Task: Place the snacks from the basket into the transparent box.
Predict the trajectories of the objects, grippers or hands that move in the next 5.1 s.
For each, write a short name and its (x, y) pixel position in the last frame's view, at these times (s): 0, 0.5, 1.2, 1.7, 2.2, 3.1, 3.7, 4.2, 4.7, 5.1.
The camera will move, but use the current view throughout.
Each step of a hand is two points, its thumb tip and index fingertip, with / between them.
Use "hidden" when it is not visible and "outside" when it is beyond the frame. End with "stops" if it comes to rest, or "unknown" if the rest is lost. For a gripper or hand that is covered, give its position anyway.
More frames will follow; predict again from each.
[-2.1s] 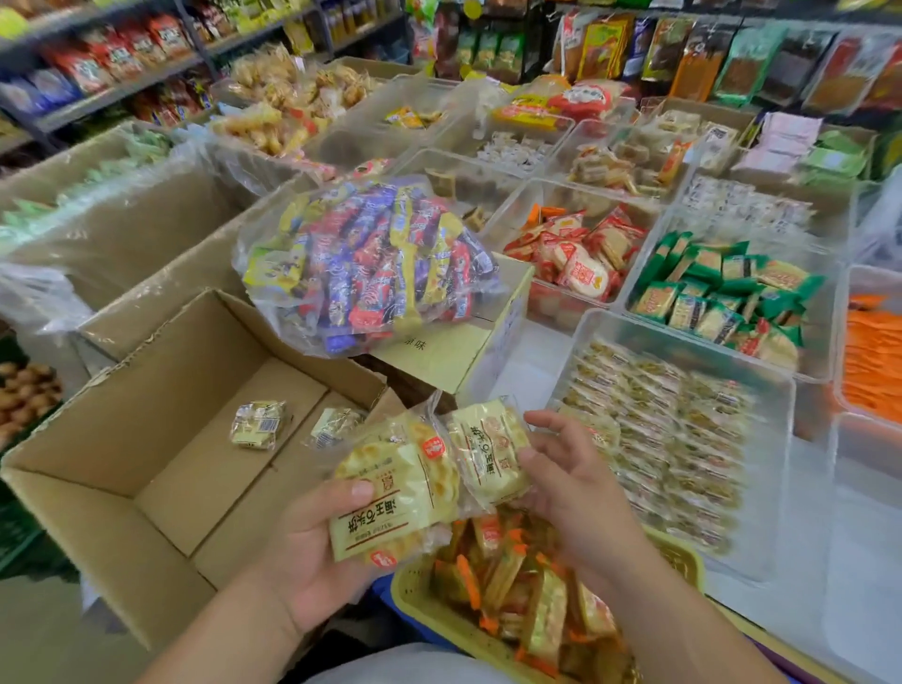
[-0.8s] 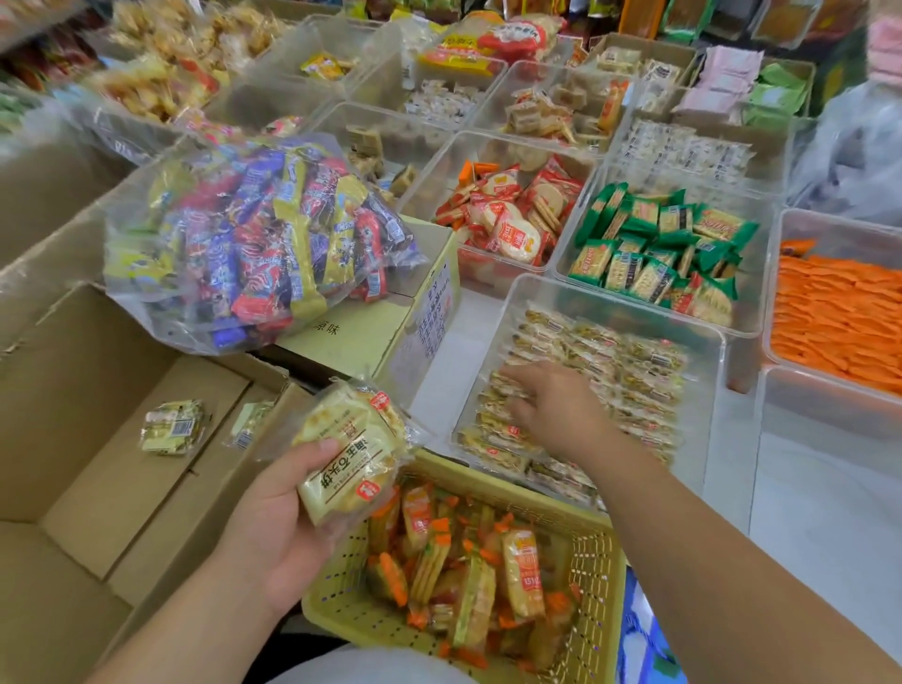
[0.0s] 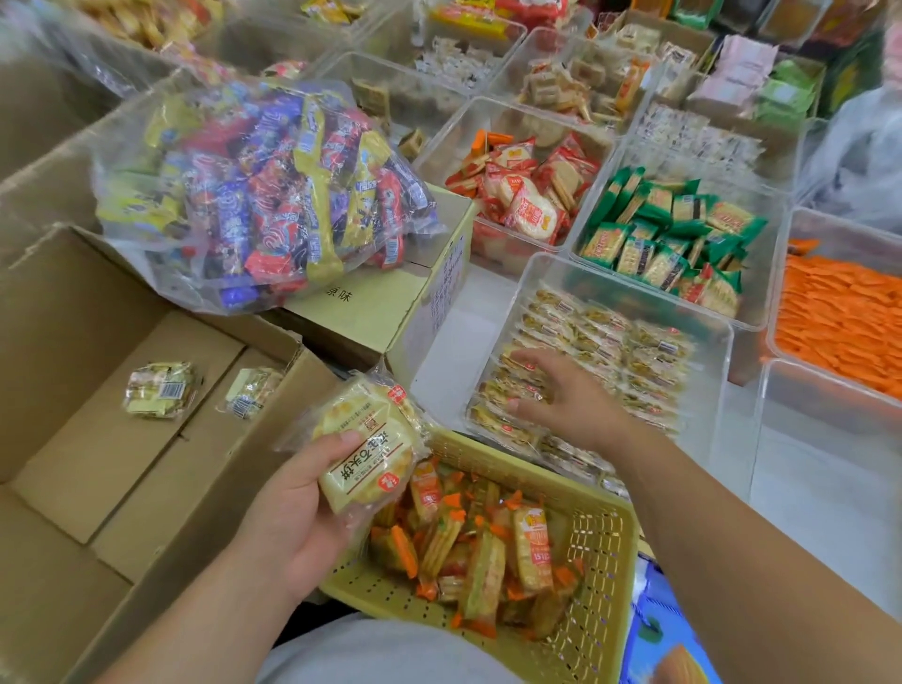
pale yellow cracker packet: (365, 444) (377, 445) (511, 375) (538, 352) hidden hidden hidden hidden hidden hidden
pale yellow cracker packet: hidden hidden (417, 441) (395, 439) (409, 416) (598, 314) (533, 331) hidden hidden hidden
left hand: (362, 443)/(378, 420) (388, 436)/(399, 412) (366, 398)/(421, 408) (354, 412)/(396, 407) (376, 394)/(405, 391) (515, 426)/(467, 383) (503, 421)/(472, 387) (521, 390)/(476, 351) (495, 357)/(488, 355) (498, 387)/(477, 351)
right hand: (506, 404)/(510, 353) (434, 470)/(442, 357) (522, 414)/(518, 369) (530, 347)/(537, 320) (515, 361)/(513, 328) (623, 320)/(618, 306) (536, 330)/(537, 308) (605, 314)/(613, 301) (565, 347)/(534, 366) (608, 321)/(608, 326)

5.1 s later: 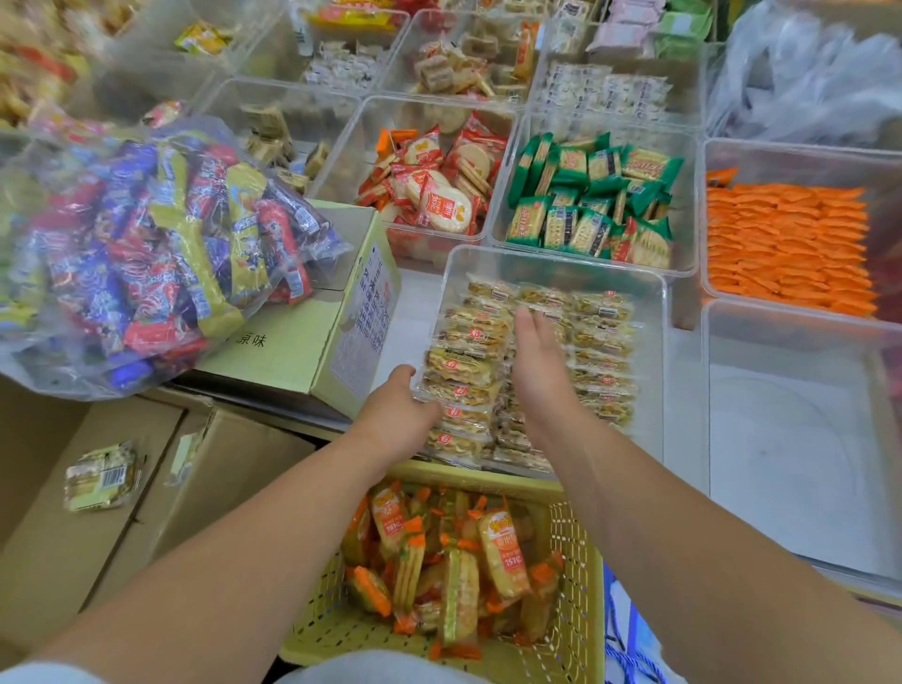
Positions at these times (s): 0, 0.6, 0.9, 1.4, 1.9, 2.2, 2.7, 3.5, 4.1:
pale cracker packet with barcode: (101, 477) (101, 477) (101, 477) (98, 479) (157, 451) (230, 458) (104, 479) (120, 608) (285, 435)
pale cracker packet with barcode: (185, 456) (185, 456) (185, 456) (185, 456) (185, 456) (221, 473) (101, 479) (131, 569) (519, 313)
left hand: (437, 397)/(412, 363) (347, 438)/(338, 402) (68, 527)/(50, 516) (93, 517)/(70, 462) (134, 495)/(142, 436) (210, 498)/(229, 431) (76, 509)/(123, 437) (126, 616)/(138, 521) (287, 424)/(322, 385)
right hand: (527, 306)/(537, 307) (394, 331)/(428, 292) (109, 573)/(135, 510) (103, 571)/(174, 527) (109, 568)/(180, 533) (106, 567)/(183, 532) (97, 577)/(143, 503) (82, 623)/(126, 519) (523, 318)/(520, 295)

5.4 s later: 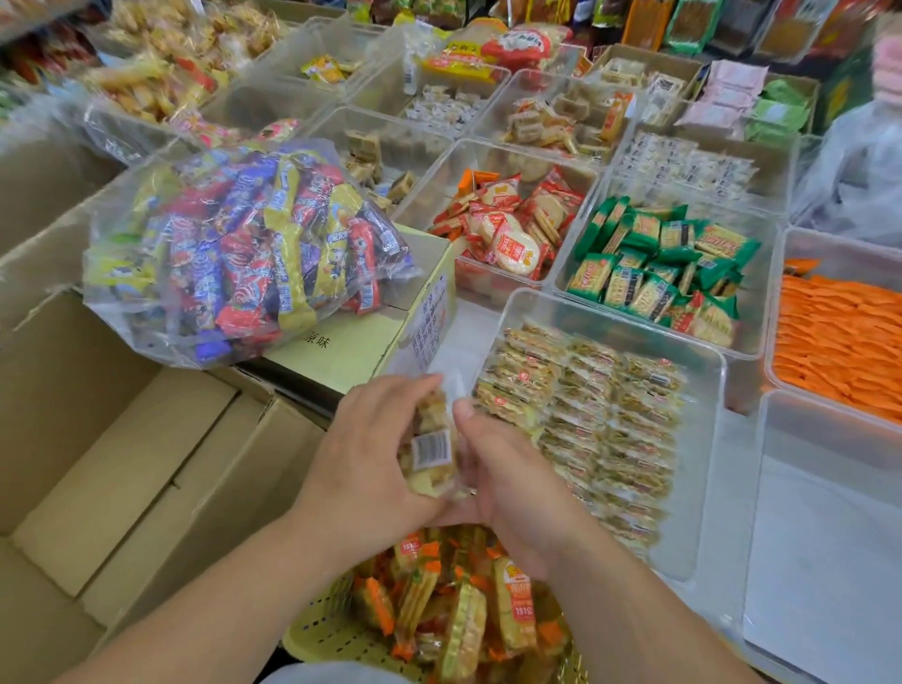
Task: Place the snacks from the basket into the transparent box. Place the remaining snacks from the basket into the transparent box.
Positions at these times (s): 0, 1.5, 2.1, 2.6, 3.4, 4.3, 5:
bunch of orange-ended biscuit packs: hidden hidden (473, 614) (487, 615) outside outside outside
bunch of orange-ended biscuit packs: hidden hidden (413, 560) (402, 563) (348, 597) outside outside
left hand: (458, 482)/(442, 382) (424, 488)/(417, 465) (442, 609)/(431, 540) (409, 621)/(416, 546) (347, 651)/(380, 557) outside outside
right hand: (444, 408)/(415, 432) (507, 442)/(508, 414) (440, 631)/(484, 545) (473, 642)/(501, 558) outside/(446, 640) outside outside

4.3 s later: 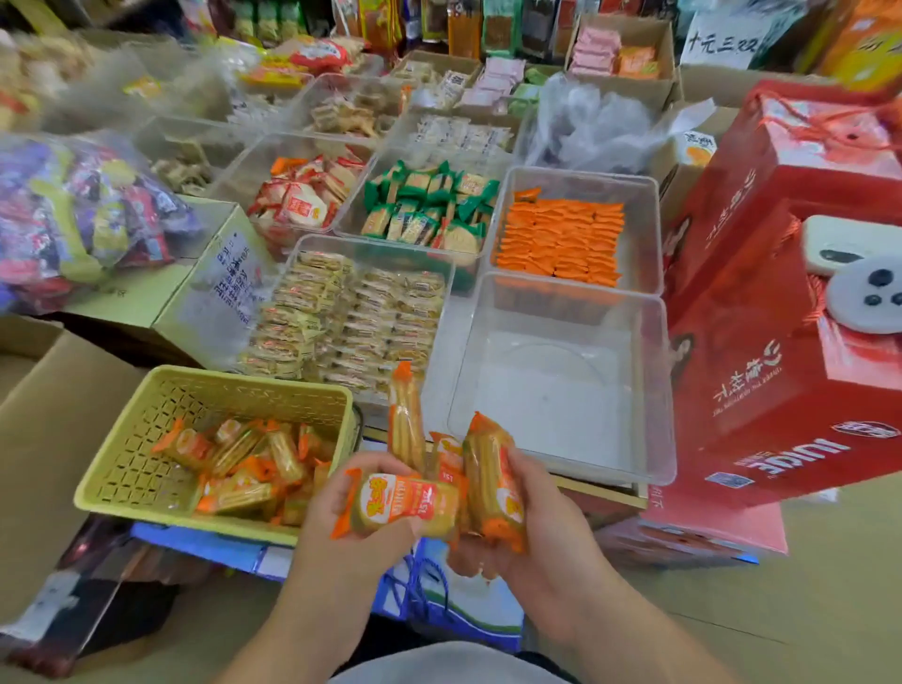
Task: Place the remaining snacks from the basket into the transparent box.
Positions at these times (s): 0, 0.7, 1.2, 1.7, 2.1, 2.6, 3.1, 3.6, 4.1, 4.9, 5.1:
bunch of orange-ended biscuit packs: (489, 484) (521, 480) (551, 385) (484, 422) (490, 435) (511, 373) (511, 373) (515, 410) (507, 437) (510, 440) (514, 439)
bunch of orange-ended biscuit packs: (402, 494) (448, 477) (437, 441) (429, 439) (422, 432) (472, 417) (480, 397) (571, 394) (579, 413) (542, 396) (532, 389)
left hand: (425, 533)/(405, 482) (466, 498)/(455, 464) (439, 444)/(441, 423) (431, 442)/(437, 424) (430, 424)/(422, 411) (486, 427)/(486, 413) (470, 366)/(490, 385) (518, 399)/(506, 372) (527, 434)/(508, 406) (499, 414)/(499, 415) (494, 420)/(493, 421)
right hand: (503, 449)/(459, 473) (528, 442)/(485, 462) (551, 358)/(536, 367) (477, 435)/(484, 390) (490, 427)/(494, 407) (461, 379)/(454, 398) (463, 406)/(455, 391) (562, 415)/(568, 392) (572, 428)/(578, 405) (545, 411)/(552, 392) (536, 407)/(542, 385)

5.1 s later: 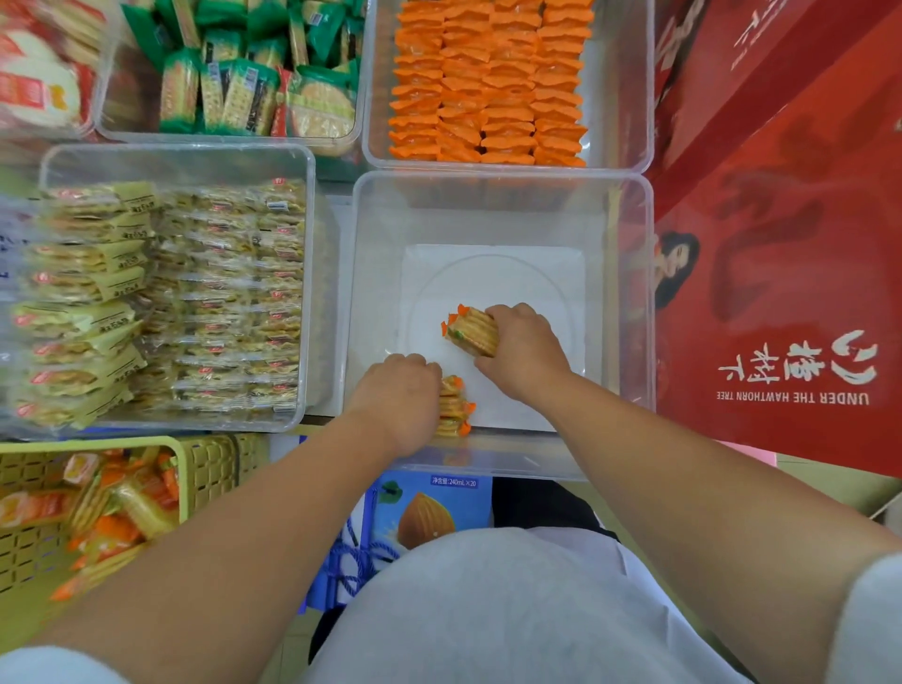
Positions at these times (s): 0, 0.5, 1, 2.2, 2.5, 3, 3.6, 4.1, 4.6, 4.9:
bunch of orange-ended biscuit packs: (451, 410) (423, 410) stops
bunch of orange-ended biscuit packs: (472, 330) (416, 360) (396, 371) (428, 359) stops
bunch of orange-ended biscuit packs: hidden hidden hidden (65, 594) outside outside outside outside outside (285, 642)
orange-ended biscuit packs: hidden hidden hidden hidden hidden (172, 503) outside (87, 536) (335, 473) hidden
left hand: (422, 392)/(423, 389) (427, 427)/(426, 431) (209, 541)/(186, 512) (167, 537)/(172, 470) (115, 526)/(112, 482) outside outside outside/(6, 683) (255, 523)/(236, 473) (302, 496)/(240, 407)
right hand: (479, 356)/(486, 320) (420, 377)/(420, 325) (361, 380)/(365, 340) (181, 600)/(147, 584) (168, 599)/(110, 596) (204, 539)/(193, 519) outside/(25, 520) (29, 572)/(100, 518) (313, 497)/(296, 473) (309, 467)/(289, 472)

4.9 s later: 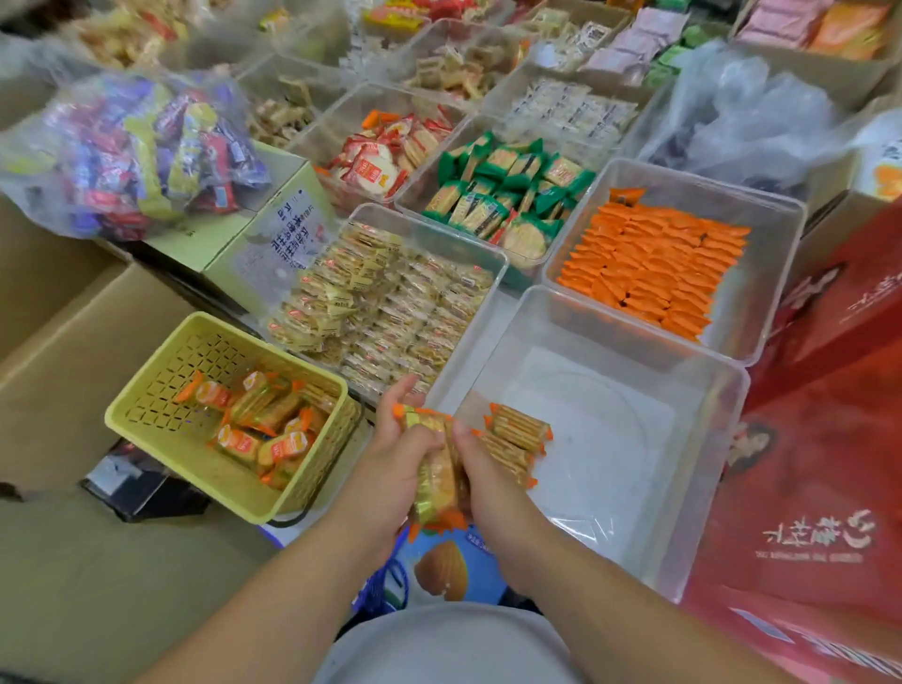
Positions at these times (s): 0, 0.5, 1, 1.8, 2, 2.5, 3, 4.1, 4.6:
bunch of orange-ended biscuit packs: (434, 468) (475, 427) (534, 367) (527, 383) (523, 382) stops
bunch of orange-ended biscuit packs: hidden hidden hidden hidden hidden hidden hidden (285, 409) (147, 389)
left hand: (435, 434)/(424, 370) (451, 372)/(445, 346) (465, 447)/(454, 415) (454, 445)/(456, 411) (461, 454)/(465, 409) (431, 457)/(424, 404) (267, 404)/(255, 362) (276, 440)/(294, 388) (159, 423)/(170, 385)
right hand: (446, 420)/(418, 428) (448, 420)/(460, 391) (517, 390)/(562, 342) (513, 402)/(547, 357) (508, 404)/(542, 357) (512, 409)/(540, 354) (285, 455)/(318, 407) (286, 489)/(306, 440) (289, 427)/(310, 391)

